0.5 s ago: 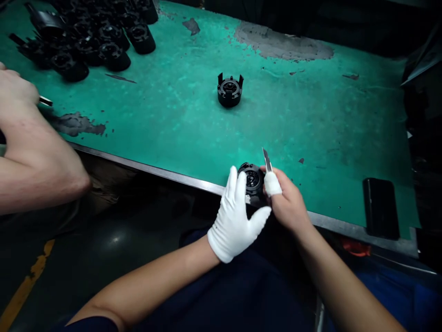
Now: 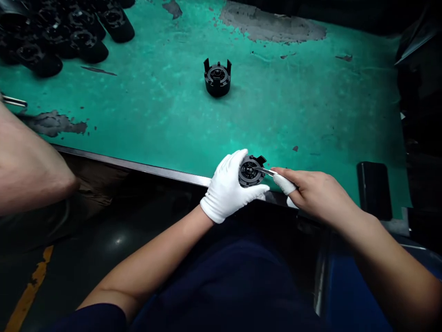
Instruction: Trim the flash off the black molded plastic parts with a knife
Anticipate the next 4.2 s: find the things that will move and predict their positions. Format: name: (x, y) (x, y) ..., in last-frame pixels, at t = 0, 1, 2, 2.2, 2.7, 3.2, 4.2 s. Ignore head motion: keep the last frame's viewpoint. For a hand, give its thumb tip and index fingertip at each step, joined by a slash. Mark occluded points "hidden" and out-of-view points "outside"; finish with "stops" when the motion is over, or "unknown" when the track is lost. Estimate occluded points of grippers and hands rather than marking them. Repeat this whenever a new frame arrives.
trimming knife: (268, 172) (263, 143) (267, 176) (265, 184) (263, 169) (265, 166) (267, 174)
black molded plastic part: (251, 172) (247, 167) (250, 168) (249, 169) (249, 167) (249, 167) (246, 163)
left hand: (271, 191)/(249, 151) (260, 211)/(240, 173) (267, 184)/(248, 152) (267, 184)/(248, 153) (265, 182)/(248, 154) (267, 180)/(247, 155) (251, 179)/(255, 143)
right hand: (285, 185)/(271, 172) (265, 161)/(257, 152) (284, 192)/(269, 176) (275, 196)/(263, 181) (274, 178)/(267, 168) (276, 176)/(269, 167) (284, 180)/(271, 171)

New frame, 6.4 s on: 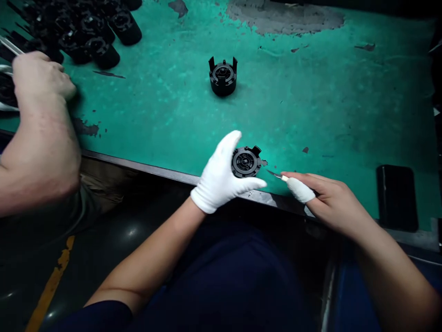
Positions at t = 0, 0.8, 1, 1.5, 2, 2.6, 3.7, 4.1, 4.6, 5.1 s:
trimming knife: (280, 177) (268, 162) (267, 162) (264, 165) (264, 160) (273, 175) (267, 176) (271, 175) (272, 188) (254, 207)
black molded plastic part: (246, 162) (250, 162) (250, 163) (251, 164) (253, 164) (250, 168) (252, 169) (253, 168) (248, 170) (248, 170)
left hand: (264, 181)/(241, 132) (262, 176)/(251, 139) (264, 175)/(250, 139) (263, 175)/(250, 140) (266, 172)/(250, 141) (257, 183)/(257, 144) (254, 182)/(266, 149) (254, 183)/(267, 150) (268, 192)/(247, 148) (267, 189)/(245, 149)
right hand: (301, 189)/(282, 178) (281, 170)/(272, 161) (278, 169)/(272, 160) (276, 174)/(270, 163) (276, 168)/(270, 158) (286, 188)/(270, 179) (286, 185)/(268, 178) (287, 182)/(267, 179) (278, 197)/(266, 197) (256, 213)/(248, 221)

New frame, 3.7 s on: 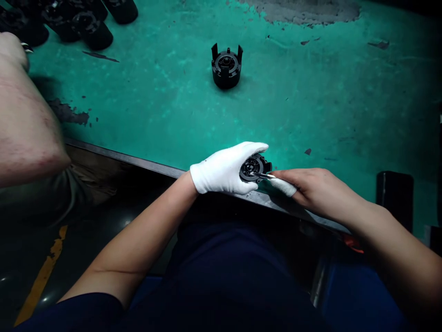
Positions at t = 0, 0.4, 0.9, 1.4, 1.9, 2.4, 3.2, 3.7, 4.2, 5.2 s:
trimming knife: (269, 177) (273, 176) (273, 190) (254, 210) (324, 211) (278, 181) (268, 147) (270, 168) (278, 203) (256, 199)
black molded plastic part: (253, 169) (254, 169) (250, 170) (249, 169) (250, 172) (223, 166) (227, 163) (229, 174) (248, 199) (253, 198)
left hand: (255, 183)/(269, 148) (255, 183)/(271, 150) (269, 194)/(250, 147) (268, 191)/(247, 148) (268, 188)/(251, 151) (233, 179)/(221, 138) (247, 177)/(226, 141) (246, 162)/(229, 137) (256, 204)/(256, 191) (251, 207)/(258, 194)
right hand: (288, 187)/(269, 179) (289, 185)/(268, 180) (279, 200)/(266, 198) (256, 217)/(247, 224) (335, 211)/(315, 227) (281, 192)/(271, 181) (276, 154)/(268, 145) (257, 186)/(254, 158) (269, 214)/(262, 200) (263, 205)/(257, 221)

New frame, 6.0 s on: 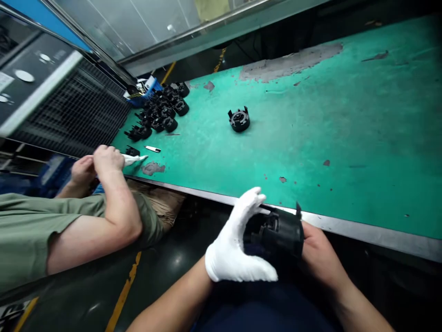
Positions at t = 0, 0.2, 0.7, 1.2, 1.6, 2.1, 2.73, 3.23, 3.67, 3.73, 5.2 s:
trimming knife: (284, 216) (284, 218) (276, 220) (275, 214) (274, 216) (274, 215) (277, 212) (278, 219) (299, 222) (303, 223) outside
black molded plastic part: (276, 234) (261, 221) (259, 213) (257, 213) (257, 213) (258, 216) (257, 216) (247, 210) (226, 118) (232, 115) (227, 118)
right hand: (277, 232)/(268, 219) (278, 228)/(266, 219) (280, 226)/(271, 236) (279, 219)/(272, 229) (279, 220)/(274, 234) (280, 219)/(272, 229) (281, 217)/(274, 230) (283, 220)/(269, 225) unknown

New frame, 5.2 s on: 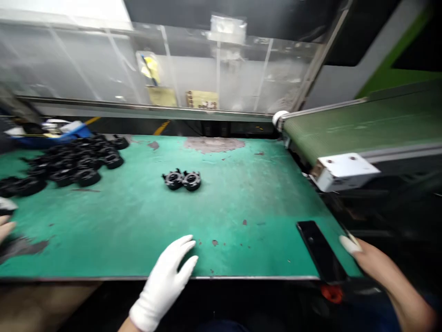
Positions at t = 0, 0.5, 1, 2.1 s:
trimming knife: (352, 239) (356, 245) (361, 252) (363, 270)
left hand: (194, 260)/(194, 244) (196, 252)/(189, 229) (212, 242)/(209, 220) unknown

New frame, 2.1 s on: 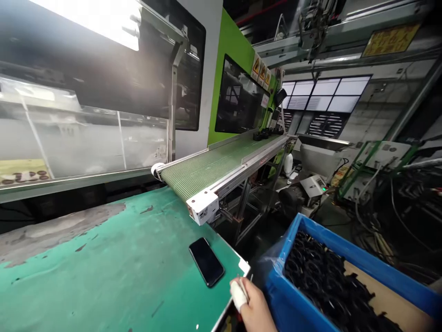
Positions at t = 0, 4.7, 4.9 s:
trimming knife: (243, 287) hidden outside

